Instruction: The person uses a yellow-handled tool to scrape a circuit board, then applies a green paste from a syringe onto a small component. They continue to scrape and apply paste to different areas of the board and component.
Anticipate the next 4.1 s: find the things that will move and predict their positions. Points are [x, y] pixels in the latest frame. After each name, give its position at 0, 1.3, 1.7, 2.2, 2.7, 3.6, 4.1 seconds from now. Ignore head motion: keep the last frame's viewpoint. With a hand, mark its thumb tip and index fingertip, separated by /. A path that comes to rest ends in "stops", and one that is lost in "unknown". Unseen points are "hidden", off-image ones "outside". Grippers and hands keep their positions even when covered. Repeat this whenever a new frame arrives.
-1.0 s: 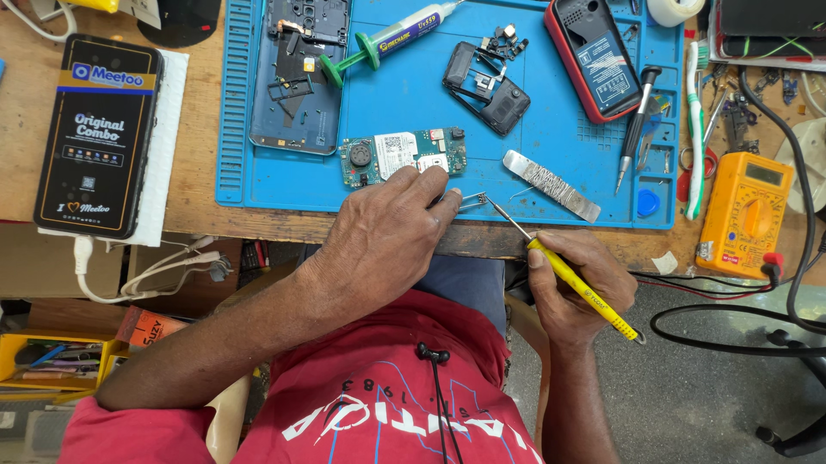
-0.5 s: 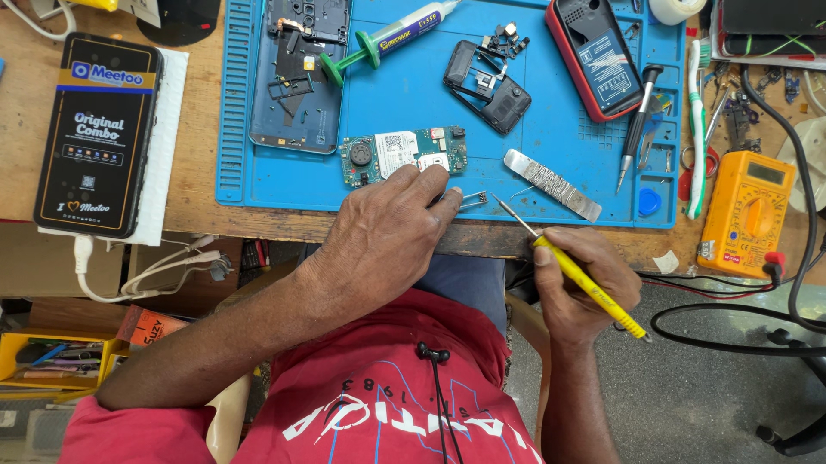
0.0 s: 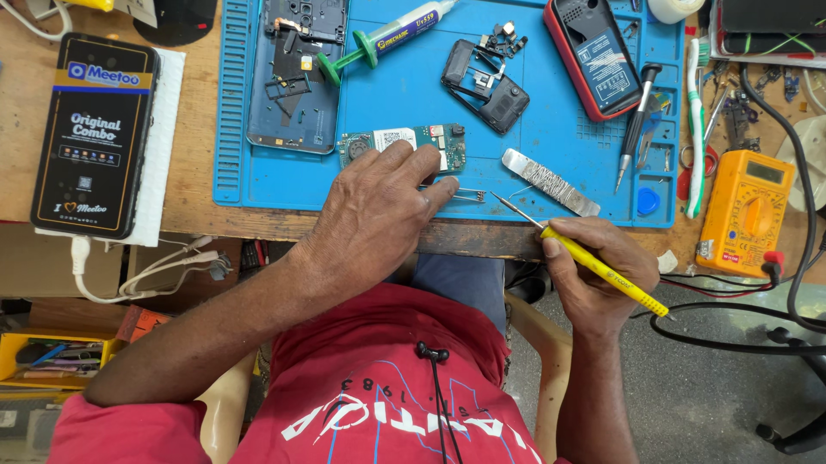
left hand: [421, 211]/[446, 185] [418, 210]/[447, 185] [417, 212]/[446, 186] [415, 215]/[445, 186] [414, 215]/[444, 185] [430, 226]/[436, 201] [436, 228]/[435, 211]

